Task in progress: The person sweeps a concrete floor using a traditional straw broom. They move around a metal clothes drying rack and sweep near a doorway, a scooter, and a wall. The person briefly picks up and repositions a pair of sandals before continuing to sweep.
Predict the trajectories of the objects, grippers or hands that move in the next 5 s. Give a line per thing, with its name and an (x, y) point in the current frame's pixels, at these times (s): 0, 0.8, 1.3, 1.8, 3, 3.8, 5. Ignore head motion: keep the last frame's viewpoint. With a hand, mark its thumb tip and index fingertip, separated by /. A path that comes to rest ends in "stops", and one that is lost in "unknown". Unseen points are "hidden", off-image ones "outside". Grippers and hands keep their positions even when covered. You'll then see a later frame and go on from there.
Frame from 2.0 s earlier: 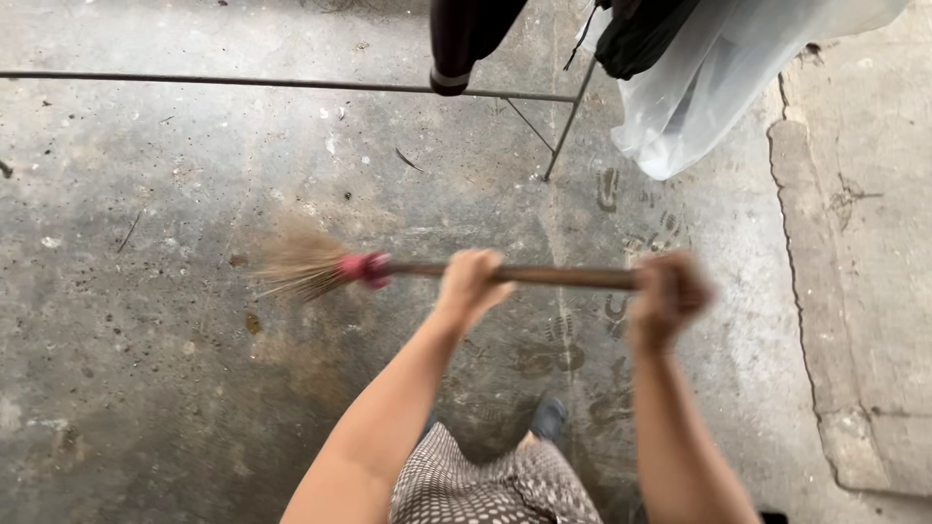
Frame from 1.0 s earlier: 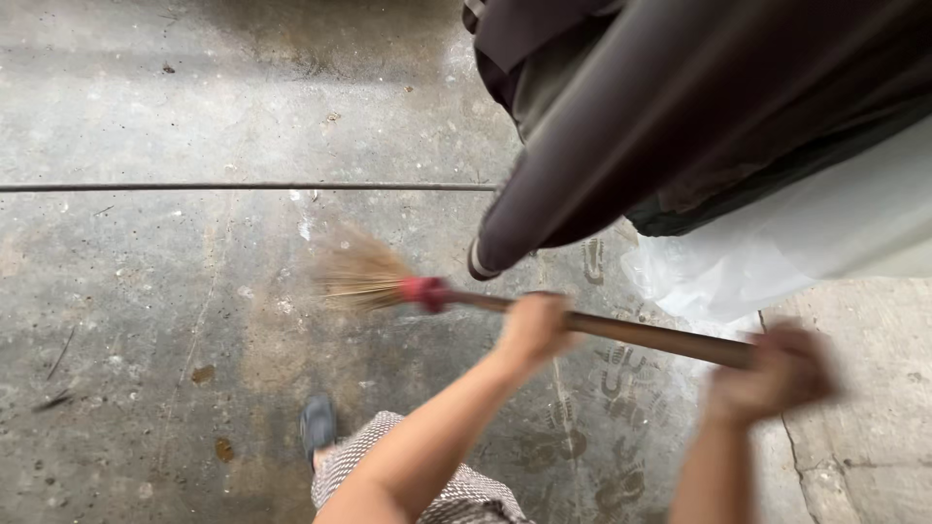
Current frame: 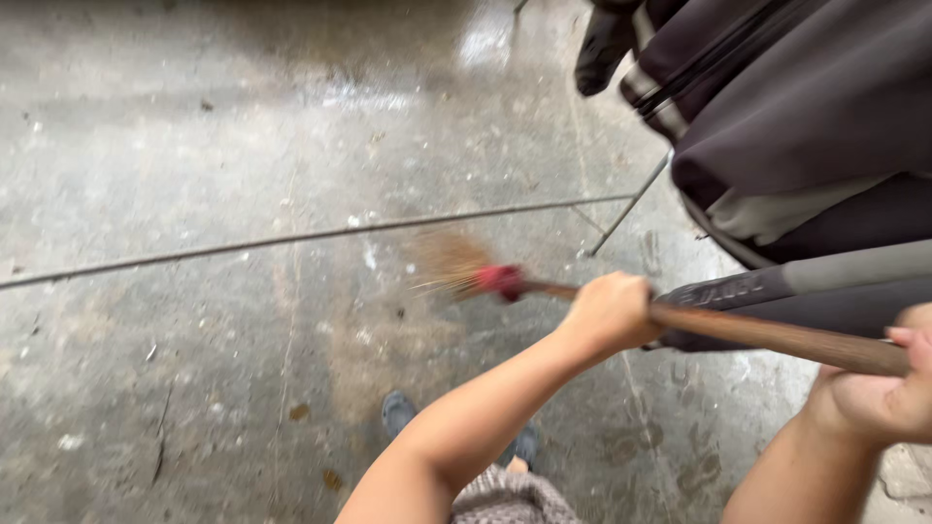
straw broom with wooden handle and red binding: (546, 288) (200, 321) (467, 88) (402, 157) (287, 76) (208, 71) (192, 54)
left hand: (645, 315)/(639, 313) (354, 284)/(351, 288) (546, 126)/(549, 121) (453, 186)/(450, 183) (384, 87)/(381, 94) (284, 106)/(278, 106) (312, 74)/(298, 65)
right hand: (902, 330)/(883, 352) (510, 230)/(499, 239) (703, 96)/(699, 118) (515, 89)/(521, 105) (494, 47)/(488, 54) (335, 38)/(345, 51) outside

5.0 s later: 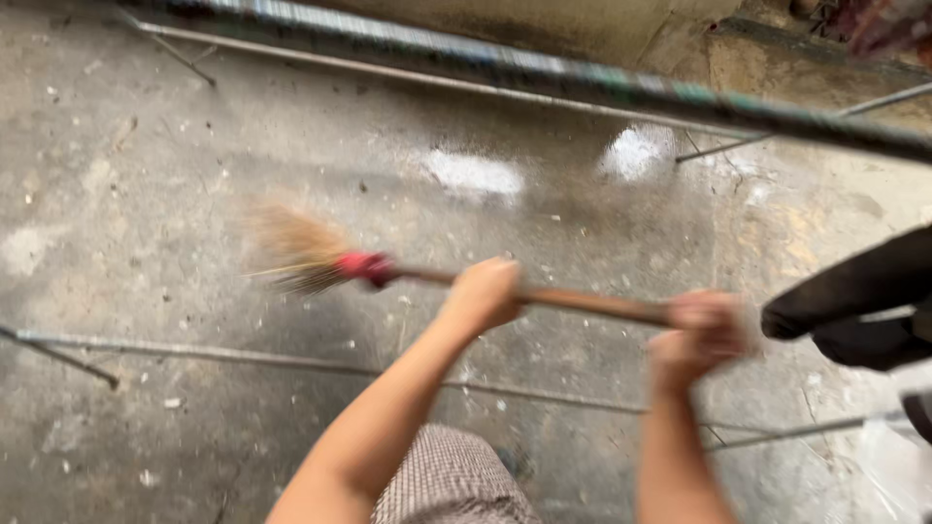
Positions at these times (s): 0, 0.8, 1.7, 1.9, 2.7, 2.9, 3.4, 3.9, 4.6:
straw broom with wooden handle and red binding: (422, 275) (419, 398) outside outside outside outside outside outside outside
left hand: (518, 300)/(507, 287) (478, 396)/(478, 395) outside outside outside outside (234, 484)/(219, 491) outside outside
right hand: (705, 297)/(692, 310) (610, 449)/(618, 466) outside outside outside outside outside unknown

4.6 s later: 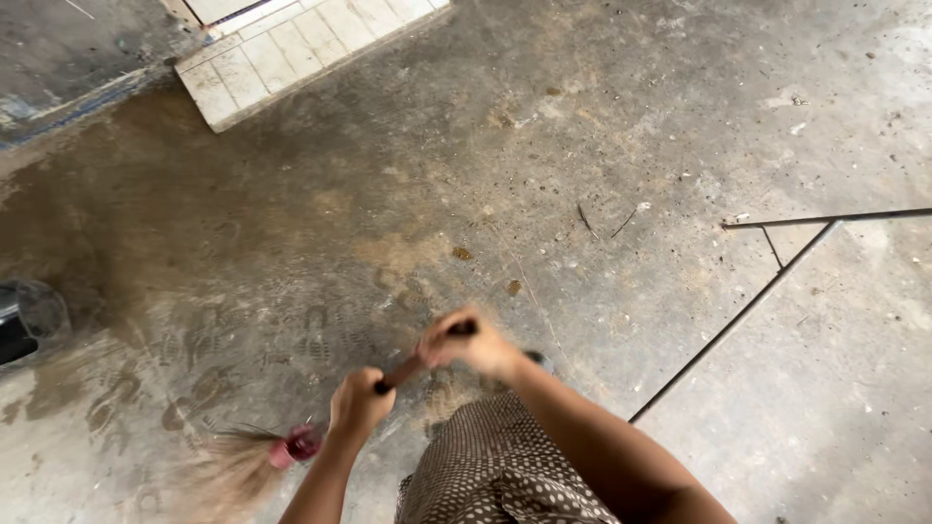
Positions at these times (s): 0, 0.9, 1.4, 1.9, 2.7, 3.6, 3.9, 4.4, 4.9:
straw broom with wooden handle and red binding: (315, 434) (494, 246) (578, 256) (645, 181) (678, 153) (599, 107) (406, 155) (483, 122) (383, 41)
left hand: (393, 383)/(388, 388) (581, 247)/(565, 259) (592, 261)/(592, 268) (738, 199)/(734, 209) (759, 186)/(745, 201) (646, 159)/(634, 164) (519, 163)/(506, 170) (512, 146)/(506, 161) (462, 55)/(467, 59)
right hand: (430, 350)/(426, 354) (710, 261)/(734, 269) (617, 274)/(616, 274) (891, 111)/(916, 120) (891, 127)/outside (621, 171)/(637, 174) (570, 86)/(590, 105) (440, 147)/(454, 151) outside

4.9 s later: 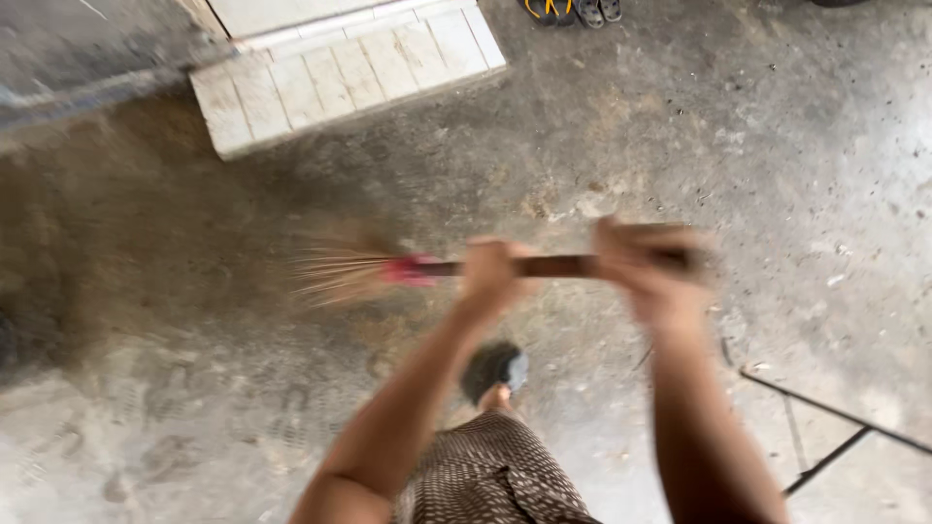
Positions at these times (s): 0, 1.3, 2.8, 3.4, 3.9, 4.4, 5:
straw broom with wooden handle and red binding: (444, 269) (360, 124) outside outside outside outside outside
left hand: (530, 269)/(534, 271) (420, 135)/(419, 140) outside outside outside outside outside
right hand: (620, 264)/(632, 264) (455, 107)/(460, 116) outside outside outside outside outside

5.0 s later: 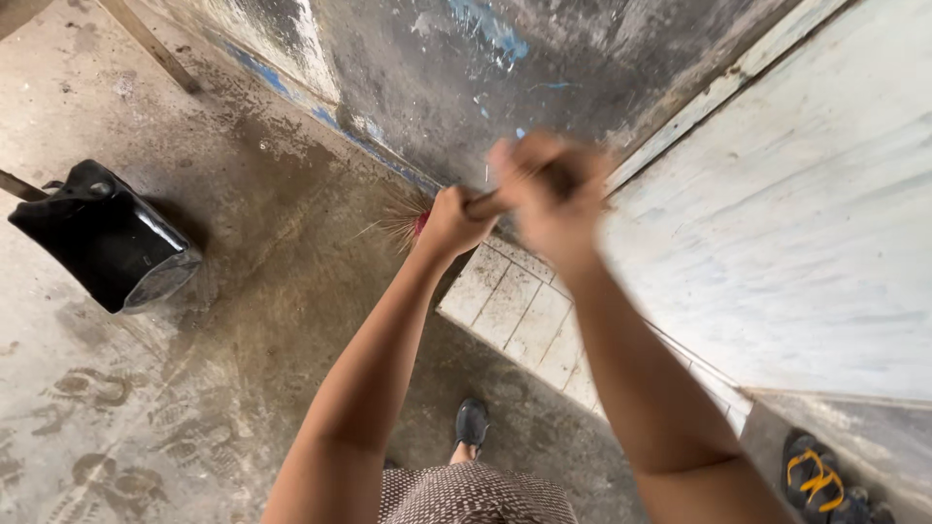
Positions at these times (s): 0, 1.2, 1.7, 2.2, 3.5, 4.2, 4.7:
straw broom with wooden handle and red binding: (427, 221) (369, 274) (414, 366) (418, 471) (410, 415) outside outside
left hand: (492, 211)/(483, 222) (439, 267)/(434, 284) (444, 343)/(428, 356) (486, 477)/(481, 477) (476, 407)/(465, 411) outside outside
right hand: (505, 166)/(507, 184) (405, 306)/(407, 330) (448, 353)/(453, 399) (455, 482)/(449, 504) (491, 485)/(480, 499) outside outside

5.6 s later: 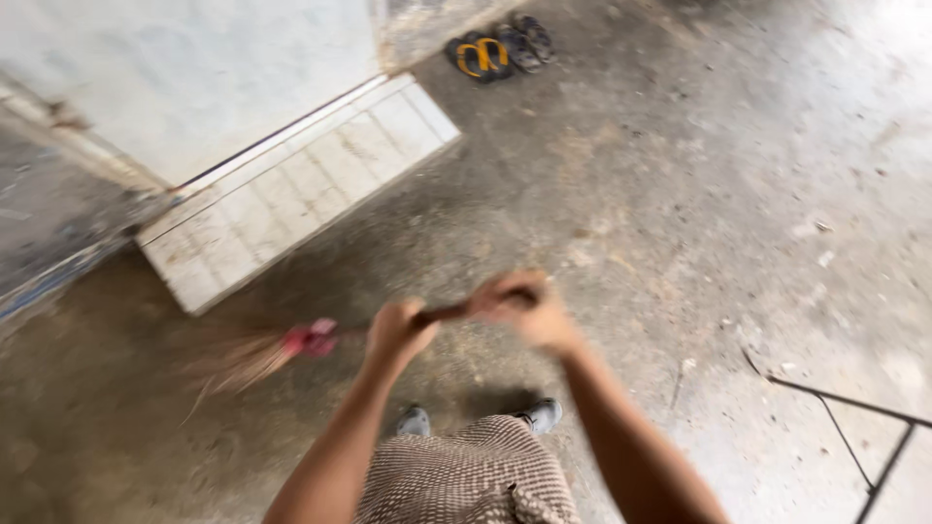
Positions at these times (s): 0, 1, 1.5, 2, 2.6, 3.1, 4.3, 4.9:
straw broom with wooden handle and red binding: (352, 333) (701, 232) (755, 174) (619, 100) outside outside outside outside
left hand: (437, 318)/(423, 324) (765, 242)/(751, 254) (734, 210)/(724, 217) (671, 111)/(665, 125) (741, 15)/(725, 29) outside outside outside
right hand: (477, 311)/(477, 308) outside/(931, 236) (733, 174)/(737, 180) (775, 35)/(768, 41) outside outside outside outside

